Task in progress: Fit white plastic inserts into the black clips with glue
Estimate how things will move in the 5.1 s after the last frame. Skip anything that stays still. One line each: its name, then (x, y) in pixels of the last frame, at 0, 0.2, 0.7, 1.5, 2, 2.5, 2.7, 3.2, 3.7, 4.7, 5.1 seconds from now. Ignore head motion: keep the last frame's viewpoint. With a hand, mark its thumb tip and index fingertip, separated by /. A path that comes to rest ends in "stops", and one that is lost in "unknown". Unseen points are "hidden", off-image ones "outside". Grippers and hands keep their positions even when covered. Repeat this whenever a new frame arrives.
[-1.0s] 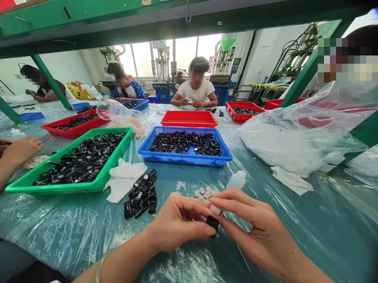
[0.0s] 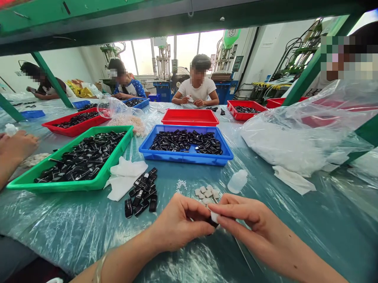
black plastic clip: (212, 222) (213, 222) (207, 216) (204, 204) (206, 208) (211, 216) (211, 217) (211, 217) (211, 218) (213, 222) (213, 221)
white plastic insert: (214, 217) (212, 214) (209, 207) hidden hidden hidden hidden hidden hidden hidden hidden
translucent glue bottle: (237, 182) (237, 182) (237, 182) (237, 182) (238, 179) (227, 198) (227, 199) (228, 200) (228, 202) stops
left hand: (217, 232)/(220, 228) (218, 232)/(219, 224) (217, 220)/(215, 211) (212, 210)/(209, 203) (213, 219)/(212, 207) (217, 227)/(210, 215) (217, 228)/(211, 216) (219, 228)/(212, 217) (220, 229)/(212, 218) (222, 237)/(214, 222) (220, 236)/(214, 221)
right hand: (217, 215)/(212, 230) (215, 211)/(206, 218) (216, 210)/(210, 209) (239, 177)/(258, 158) (230, 182)/(227, 171) (244, 192)/(219, 181) (241, 191)/(218, 183) (237, 190)/(217, 186) (237, 190)/(218, 189) stops

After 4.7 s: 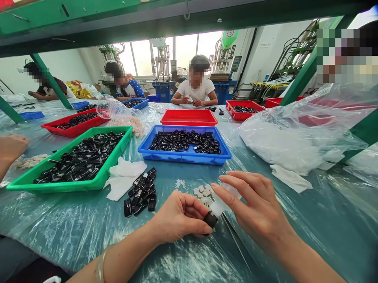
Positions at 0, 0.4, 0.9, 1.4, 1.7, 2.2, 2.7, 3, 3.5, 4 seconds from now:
black plastic clip: (210, 220) (210, 219) (211, 221) (211, 221) (211, 222) (213, 224) (214, 224) (213, 224) (212, 221) (206, 208)
translucent glue bottle: (224, 200) (225, 200) (224, 201) (224, 202) (224, 201) (225, 203) (225, 203) (225, 203) (223, 198) (237, 177)
left hand: (219, 234)/(211, 220) (216, 233)/(212, 219) (217, 238)/(210, 220) (216, 235)/(212, 220) (216, 238)/(212, 221) (218, 240)/(211, 222) (218, 241)/(212, 222) (219, 240)/(211, 222) (218, 236)/(211, 220) (213, 221)/(208, 209)
right hand: (231, 192)/(216, 189) (232, 190)/(215, 189) (231, 189)/(215, 189) (234, 189)/(216, 191) (233, 189)/(215, 189) (232, 192)/(215, 191) (233, 191)/(216, 192) (232, 190)/(215, 190) (238, 189)/(216, 186) (229, 182)/(229, 178)

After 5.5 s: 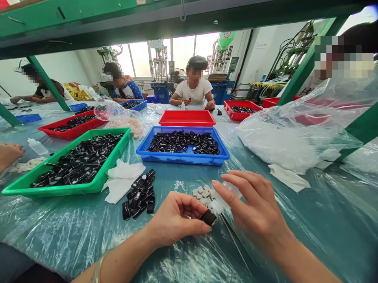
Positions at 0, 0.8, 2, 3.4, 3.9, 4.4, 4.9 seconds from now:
black plastic clip: (209, 218) (208, 223) (194, 195) (200, 204) (203, 211) (201, 210) (200, 210)
translucent glue bottle: (224, 198) (229, 188) (232, 180) stops
left hand: (214, 233)/(208, 218) (213, 235)/(210, 222) (202, 198)/(195, 197) (208, 212)/(202, 204) (209, 221)/(206, 211) (207, 220)/(205, 212) (204, 220)/(206, 213)
right hand: (231, 190)/(215, 185) (232, 187)/(220, 175) (233, 177)/(246, 157) (214, 196)/(210, 199) (211, 207)/(202, 209) (208, 208)/(198, 208) (206, 208)/(195, 208)

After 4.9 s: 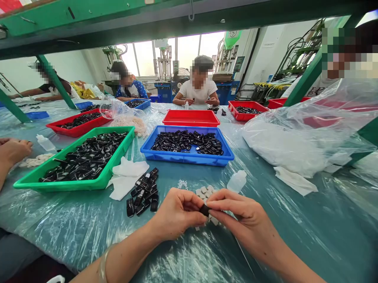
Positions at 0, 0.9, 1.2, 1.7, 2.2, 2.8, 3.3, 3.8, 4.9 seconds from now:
black plastic clip: (204, 210) (186, 181) (187, 182) (191, 188) (209, 209) (208, 209) (207, 209) (193, 188) (155, 172)
left hand: (209, 220)/(210, 213) (182, 171)/(188, 176) (183, 171)/(189, 177) (197, 188)/(195, 186) (214, 218)/(212, 210) (213, 218)/(213, 211) (212, 218)/(212, 212) (198, 189)/(195, 185) (154, 175)/(154, 175)
right hand: (211, 208)/(200, 208) (186, 199)/(180, 201) (183, 195)/(178, 195) (198, 196)/(196, 203) (217, 206)/(212, 204) (214, 210)/(207, 202) (213, 210)/(205, 207) (214, 206)/(208, 189) (203, 216)/(197, 219)

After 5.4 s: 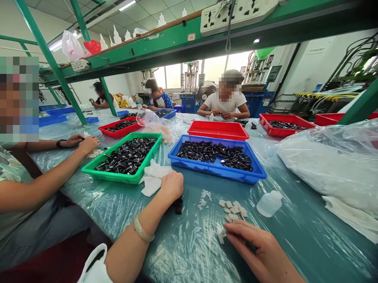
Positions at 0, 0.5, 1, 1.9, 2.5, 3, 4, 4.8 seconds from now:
translucent glue bottle: (269, 204) (269, 204) (269, 204) (256, 214) (253, 222) stops
black plastic clip: hidden (200, 185) (214, 199) (230, 225) (234, 234) (234, 234) (235, 235) (237, 236)
left hand: (185, 183)/(182, 177) (204, 180)/(202, 189) (219, 194)/(217, 202) (238, 235)/(235, 234) (242, 244)/(236, 243) (241, 244)/(236, 242) (241, 250)/(237, 246) (242, 252)/(238, 248)
right hand: (229, 233)/(223, 235) (231, 229)/(223, 233) (261, 210)/(270, 196) (272, 213)/(250, 195) (268, 217)/(245, 206) (268, 216)/(245, 208) (268, 219)/(247, 211) (269, 216)/(246, 211)

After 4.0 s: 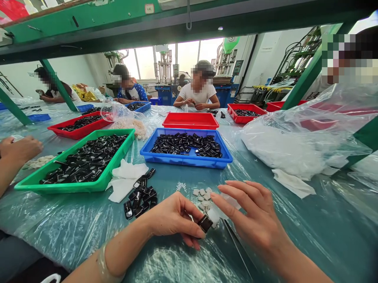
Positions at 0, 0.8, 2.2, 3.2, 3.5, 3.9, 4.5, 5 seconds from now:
translucent glue bottle: (223, 207) (222, 207) (223, 208) (223, 207) (223, 203) (235, 183) (240, 182) (239, 184)
black plastic clip: (205, 224) (206, 225) (206, 225) (207, 225) (204, 217) (193, 192) (174, 170) (173, 170)
left hand: (209, 238)/(207, 234) (210, 239)/(207, 236) (211, 239)/(206, 235) (212, 239)/(208, 237) (210, 231)/(209, 227) (200, 203)/(201, 197) (181, 176)/(182, 174) (181, 176)/(181, 175)
right hand: (231, 202)/(214, 199) (232, 199)/(213, 199) (231, 200)/(213, 199) (233, 197)/(213, 198) (238, 195)/(217, 190) (228, 187)/(228, 178) (228, 186)/(233, 182) (227, 187)/(231, 184)

